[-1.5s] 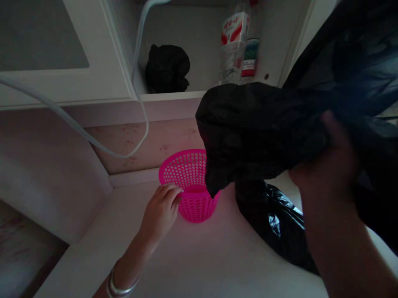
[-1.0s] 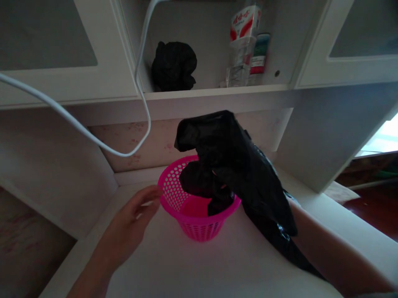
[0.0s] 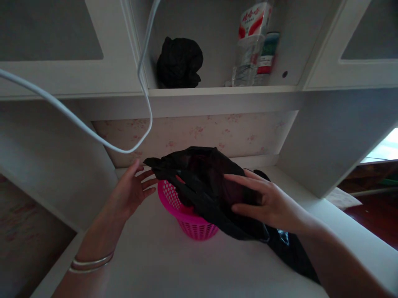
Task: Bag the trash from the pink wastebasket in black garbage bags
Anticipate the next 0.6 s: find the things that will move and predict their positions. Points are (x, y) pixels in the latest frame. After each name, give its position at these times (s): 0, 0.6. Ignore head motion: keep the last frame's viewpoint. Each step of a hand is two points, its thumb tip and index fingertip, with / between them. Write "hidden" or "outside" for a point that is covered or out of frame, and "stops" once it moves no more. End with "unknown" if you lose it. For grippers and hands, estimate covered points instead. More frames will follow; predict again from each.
open black garbage bag: (208, 190) (204, 203)
left hand: (140, 163)/(144, 170) (157, 195)/(147, 179)
right hand: (230, 210)/(221, 178) (233, 235)/(239, 182)

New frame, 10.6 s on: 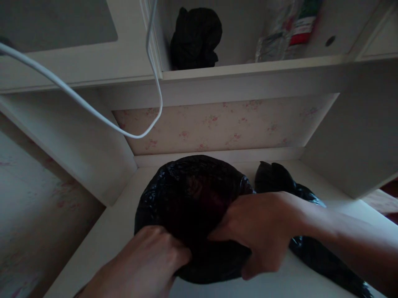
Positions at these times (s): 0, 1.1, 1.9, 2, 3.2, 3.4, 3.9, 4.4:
open black garbage bag: (194, 214) (192, 206) (187, 200) (187, 199) (189, 195) (195, 194) (195, 193) (189, 204)
left hand: (163, 260)/(186, 270) (185, 255)/(195, 227) (172, 242)/(183, 221) (185, 252)/(192, 216) (158, 218)/(162, 216) (164, 222)/(172, 205) (198, 234)/(190, 211) (147, 203)/(152, 211)

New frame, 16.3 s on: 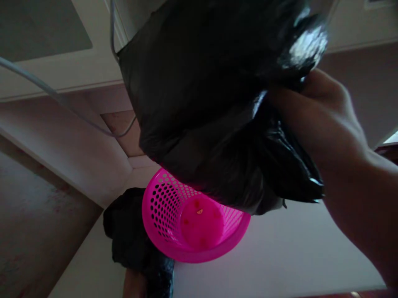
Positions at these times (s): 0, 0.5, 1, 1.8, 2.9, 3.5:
open black garbage bag: (136, 236) (130, 228) (125, 221) stops
tied black garbage bag: hidden (174, 128) (186, 168) (200, 204) (196, 206) (199, 202)

